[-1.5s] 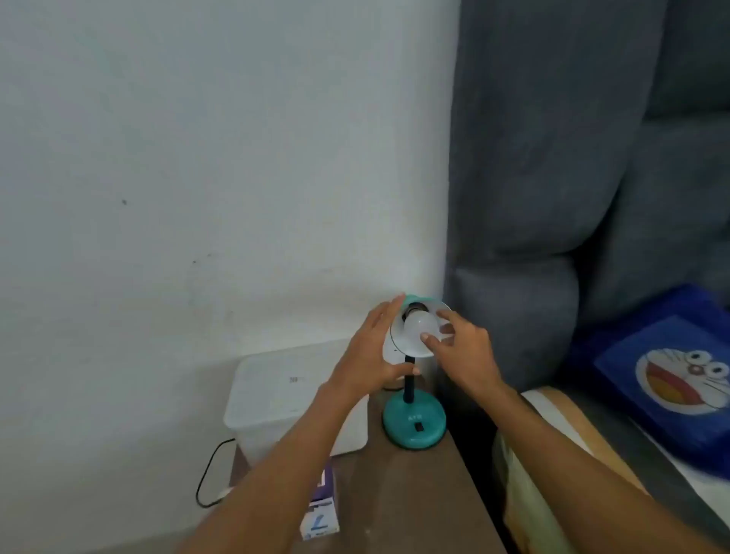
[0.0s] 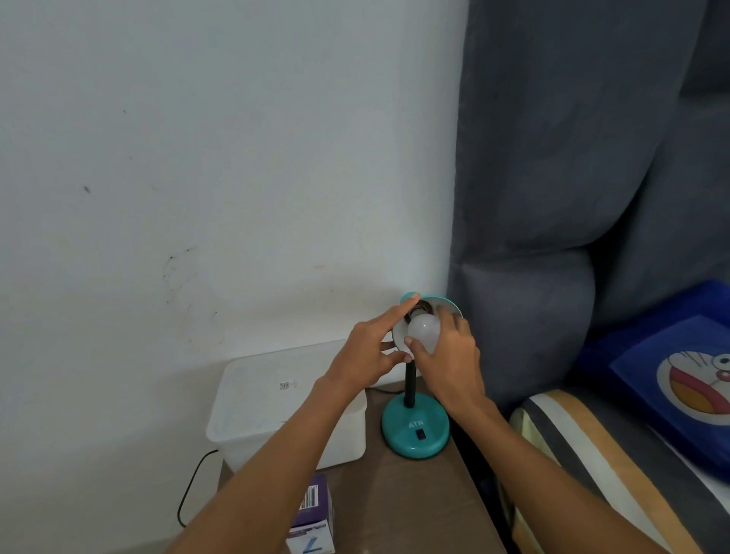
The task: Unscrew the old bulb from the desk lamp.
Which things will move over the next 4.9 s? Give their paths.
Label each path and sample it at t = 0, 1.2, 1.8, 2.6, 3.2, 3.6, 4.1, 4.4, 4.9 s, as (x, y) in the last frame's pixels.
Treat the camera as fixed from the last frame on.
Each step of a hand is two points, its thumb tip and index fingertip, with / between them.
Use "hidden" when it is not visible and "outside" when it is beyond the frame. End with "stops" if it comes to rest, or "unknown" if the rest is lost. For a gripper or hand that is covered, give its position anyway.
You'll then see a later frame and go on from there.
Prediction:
right hand: (412, 341)/(434, 309) (416, 344)/(418, 307) (416, 338)/(434, 312) (421, 343)/(422, 303) (418, 335)/(428, 310) (422, 341)/(424, 305) (425, 347)/(425, 308) (417, 334)/(418, 304) (428, 343)/(418, 303)

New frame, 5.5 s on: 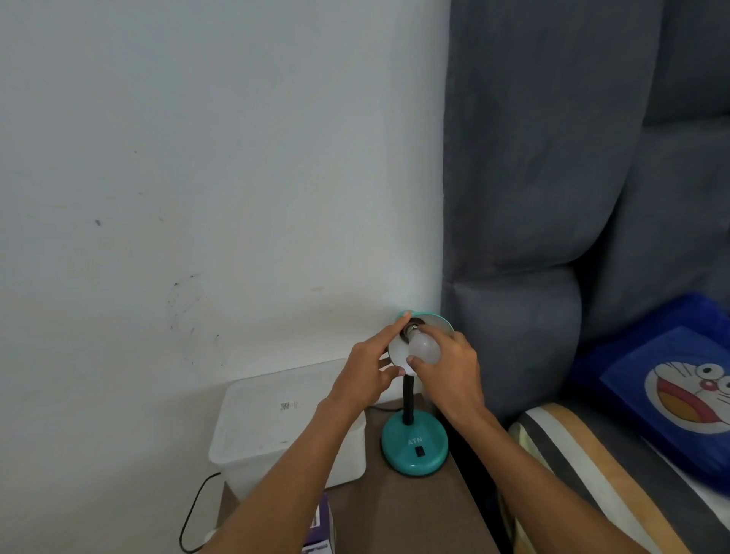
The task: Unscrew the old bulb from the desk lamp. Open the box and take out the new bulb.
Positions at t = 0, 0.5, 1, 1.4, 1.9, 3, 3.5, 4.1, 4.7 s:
small white light bulb: (423, 346) (440, 378) (380, 525) (387, 532) hidden (359, 529) stops
left hand: (405, 369)/(410, 313) (379, 405)/(368, 354) (323, 552)/(297, 483) outside/(299, 492) outside/(288, 491) outside/(293, 487) stops
right hand: (412, 357)/(421, 323) (432, 387)/(434, 348) (387, 496)/(392, 469) (392, 506)/(403, 509) (344, 501)/(341, 472) (300, 549)/(298, 515) (307, 526)/(305, 505) (316, 458)/(320, 454) (306, 522)/(310, 502)

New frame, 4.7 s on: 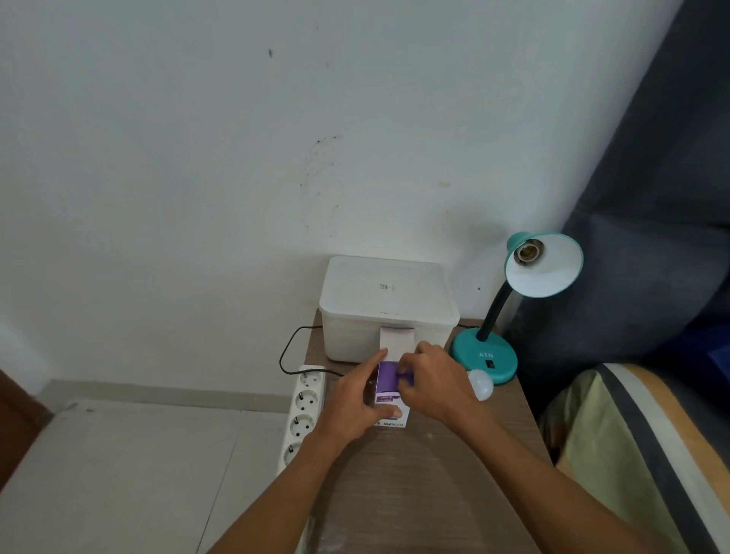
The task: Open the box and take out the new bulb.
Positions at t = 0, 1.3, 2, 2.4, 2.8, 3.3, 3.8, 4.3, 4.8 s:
large white light bulb: hidden (397, 379) (398, 367) (398, 360) (433, 381) (444, 405) (432, 411) (433, 393) (449, 407)
left hand: (403, 413)/(382, 349) (402, 411)/(379, 351) (406, 412)/(382, 352) (403, 412)/(383, 353) (406, 415)/(384, 352) (401, 390)/(383, 352) (385, 378)/(382, 352) (399, 394)/(389, 360) (401, 402)/(380, 348)
right hand: (396, 378)/(398, 366) (410, 375)/(417, 365) (393, 372)/(393, 359) (395, 359)/(396, 345) (429, 338)/(424, 340) (436, 368)/(435, 360) (407, 380)/(412, 365) (414, 333)/(405, 346) (417, 375)/(417, 372)

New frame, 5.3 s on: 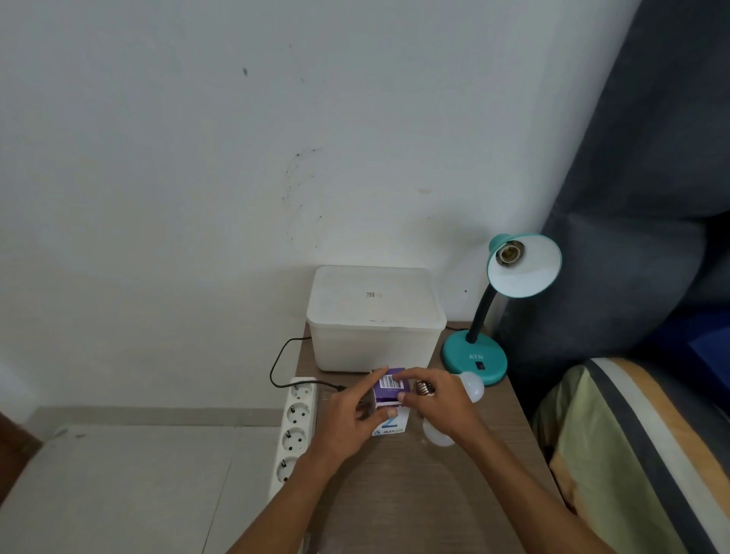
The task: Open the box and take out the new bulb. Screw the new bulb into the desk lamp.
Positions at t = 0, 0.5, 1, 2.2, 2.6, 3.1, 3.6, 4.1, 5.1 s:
large white light bulb: (435, 425) (434, 427) (432, 426) (432, 432) (442, 408) (453, 406) (539, 294) (538, 267) (527, 266)
purple and white bulb carton: (391, 401) (392, 400) (392, 400) (389, 402) (385, 378) (385, 375) (391, 389) stops
left hand: (398, 409)/(383, 363) (388, 395)/(381, 365) (379, 388)/(380, 362) (396, 410)/(380, 364) (389, 387)/(379, 348) (395, 385)/(368, 338) (500, 322)/(489, 254) (509, 299)/(529, 225) (506, 299)/(523, 234)
right hand: (399, 395)/(396, 378) (397, 393)/(396, 375) (398, 392)/(400, 373) (409, 395)/(419, 378) (433, 379)/(435, 368) (447, 384)/(458, 371) (535, 287)/(550, 272) (528, 282)/(555, 252) (537, 255)/(551, 266)

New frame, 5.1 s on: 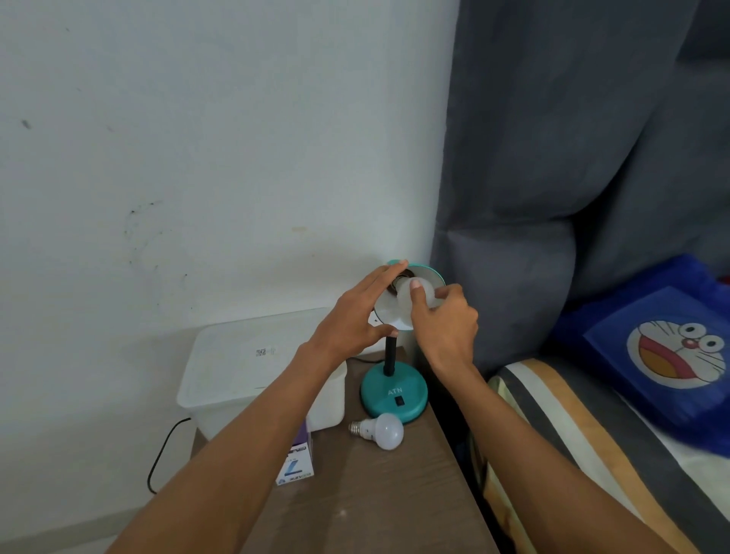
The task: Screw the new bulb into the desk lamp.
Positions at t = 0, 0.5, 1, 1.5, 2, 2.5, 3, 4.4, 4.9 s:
right hand: (416, 284)/(435, 290) (396, 299)/(427, 284) (408, 283)/(424, 274) (410, 283)/(427, 272) (412, 285)/(430, 283) (406, 289)/(431, 290) (405, 290)/(429, 293) (407, 284)/(423, 286) (412, 284)/(412, 317)

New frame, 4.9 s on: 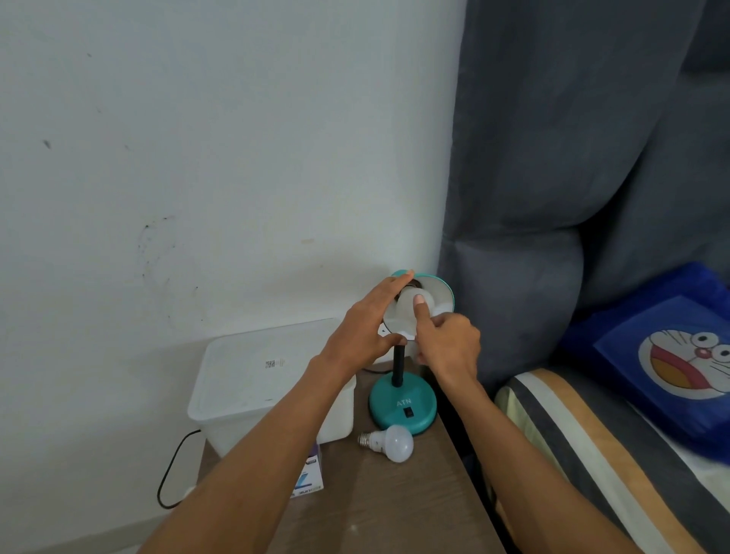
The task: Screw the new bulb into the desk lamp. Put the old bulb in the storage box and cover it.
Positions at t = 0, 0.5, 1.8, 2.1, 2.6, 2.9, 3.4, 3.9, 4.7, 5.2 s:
small white light bulb: (389, 442) (389, 442) (389, 442) (389, 442) (389, 442) (389, 442) (389, 442) (389, 442) (387, 434) (323, 346)
white storage box lid: (271, 366) (271, 366) (271, 366) (271, 367) (263, 362) (292, 483) outside outside stops
left hand: (411, 337)/(410, 274) (407, 342)/(409, 274) (256, 417)/(221, 358) (253, 420)/(224, 364) (239, 427)/(202, 358) outside/(212, 498) outside outside/(227, 545) (263, 404)/(199, 376) (262, 408)/(194, 380)
right hand: (422, 295)/(422, 328) (406, 308)/(434, 302) (288, 396)/(341, 335) (295, 408)/(336, 342) (290, 412)/(340, 329) outside/(381, 444) outside outside/(419, 537) (383, 449)/(395, 416) (314, 361)/(320, 332)

